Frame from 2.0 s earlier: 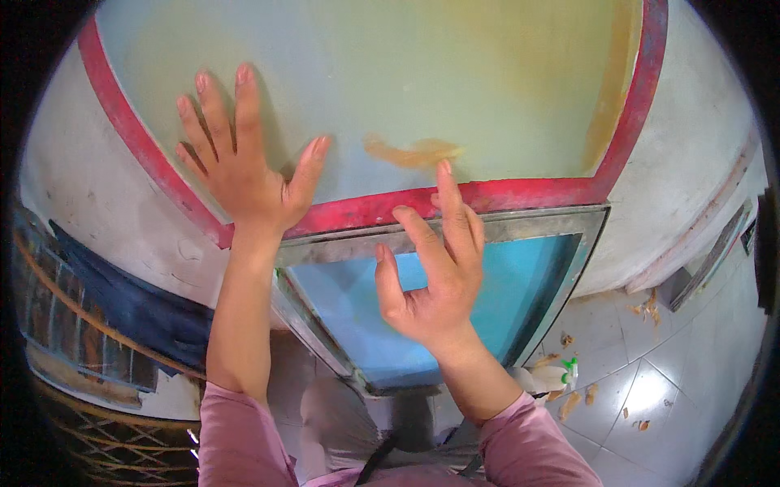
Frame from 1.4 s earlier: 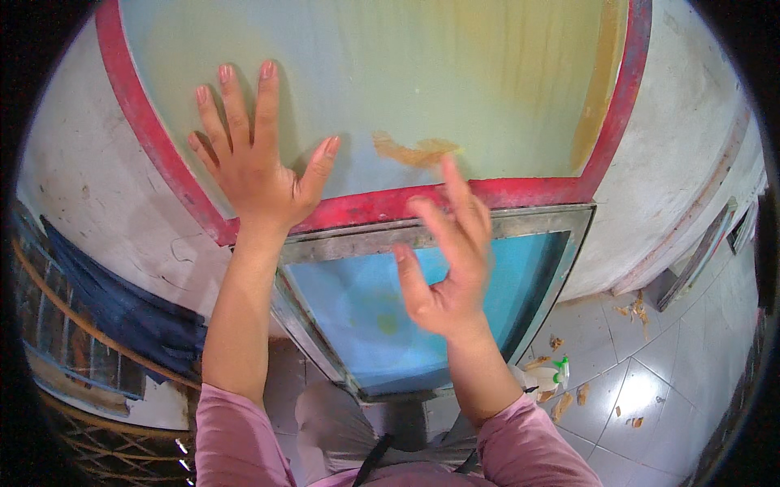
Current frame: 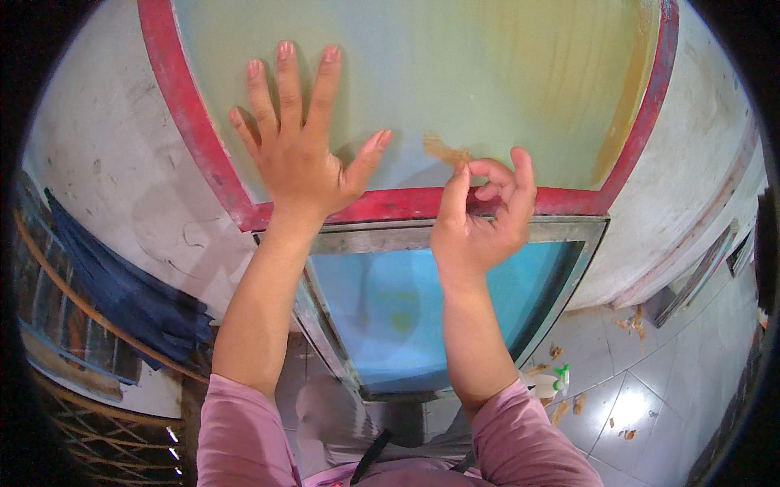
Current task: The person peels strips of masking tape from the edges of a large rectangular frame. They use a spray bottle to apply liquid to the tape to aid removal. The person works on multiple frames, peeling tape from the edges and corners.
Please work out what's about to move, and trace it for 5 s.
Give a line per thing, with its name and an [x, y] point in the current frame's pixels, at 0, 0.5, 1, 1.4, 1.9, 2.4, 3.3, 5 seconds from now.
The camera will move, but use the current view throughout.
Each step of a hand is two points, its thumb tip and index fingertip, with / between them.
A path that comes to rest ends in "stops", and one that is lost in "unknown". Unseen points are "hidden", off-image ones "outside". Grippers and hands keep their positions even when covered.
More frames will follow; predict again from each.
short brown tape scrap: [446, 151] [447, 149] [453, 153] [444, 146] [439, 141] [508, 138] [470, 175] hidden
white spray bottle with green nozzle: [545, 385] [545, 385] [545, 385] [545, 385] [545, 385] [545, 385] [545, 385] [526, 381]
right hand: [460, 169]/[515, 147] [463, 166]/[504, 150] [455, 175]/[524, 158] [450, 173]/[466, 156] [452, 165]/[450, 157] [527, 163]/[543, 142] [456, 230]/[496, 183] [531, 383]/[552, 366]

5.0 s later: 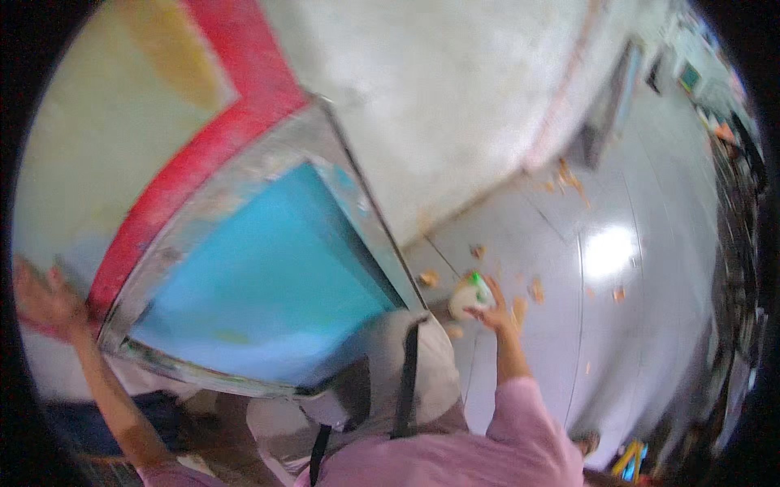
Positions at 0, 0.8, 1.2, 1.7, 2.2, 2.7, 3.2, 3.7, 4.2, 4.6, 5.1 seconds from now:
white spray bottle with green nozzle: [469, 300] [301, 294] [180, 322] [65, 340] hidden hidden [303, 280] [494, 288] [480, 310] stops
right hand: [466, 305]/[483, 277] [404, 204]/[369, 132] [289, 143]/[285, 99] [223, 27]/outside unknown

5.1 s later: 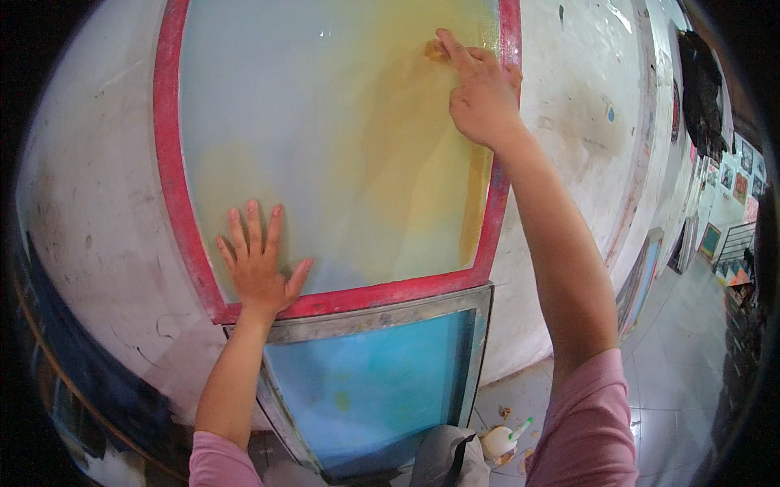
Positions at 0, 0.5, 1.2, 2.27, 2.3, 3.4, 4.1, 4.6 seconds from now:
right hand: [465, 91]/[442, 34] [475, 82]/[429, 25] [494, 168]/[485, 124] [469, 258]/[482, 259] [469, 258]/[481, 259] [499, 220]/[498, 215] [479, 232]/[478, 227] [471, 240]/[473, 232]

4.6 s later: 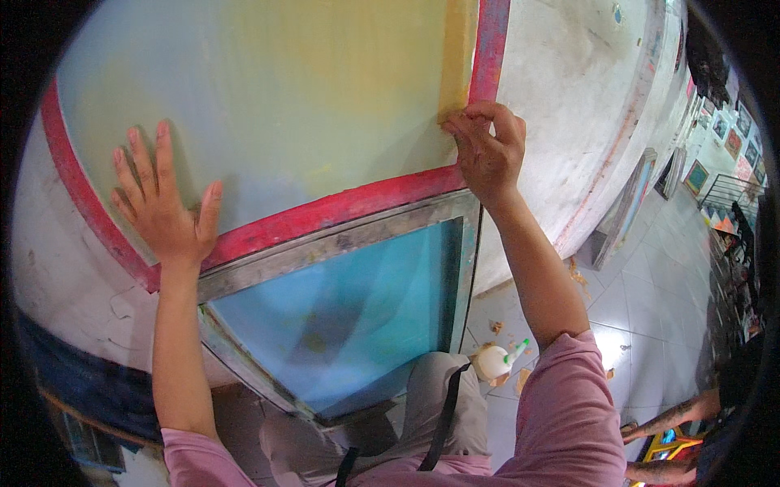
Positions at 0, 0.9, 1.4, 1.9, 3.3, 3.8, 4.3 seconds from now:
long brown tape strip: [457, 58] [457, 54] [459, 46] [488, 24] [544, 276] [560, 275] hidden
right hand: [450, 129]/[453, 118] [468, 124]/[464, 111] [493, 82]/[483, 73] [578, 31]/[571, 21] [551, 268]/[554, 262] [561, 276]/[566, 270] [571, 225]/[578, 218]

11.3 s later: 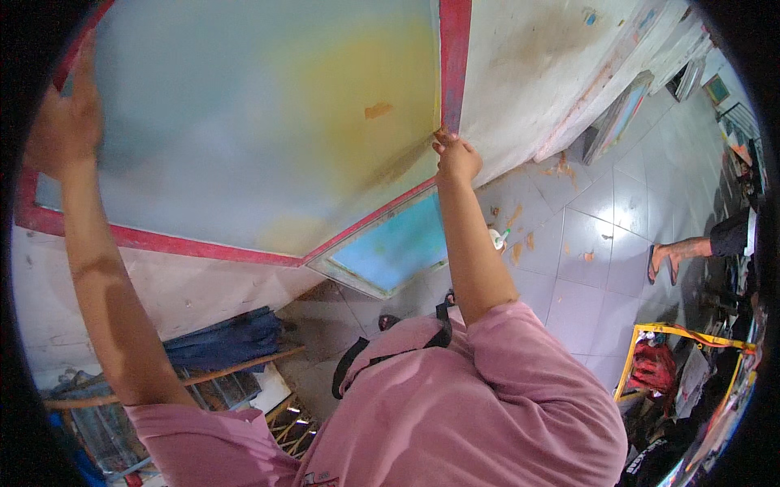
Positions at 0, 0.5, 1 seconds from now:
right hand: [443, 133]/[446, 134] [443, 102]/[445, 101] [424, 3]/[435, 6]

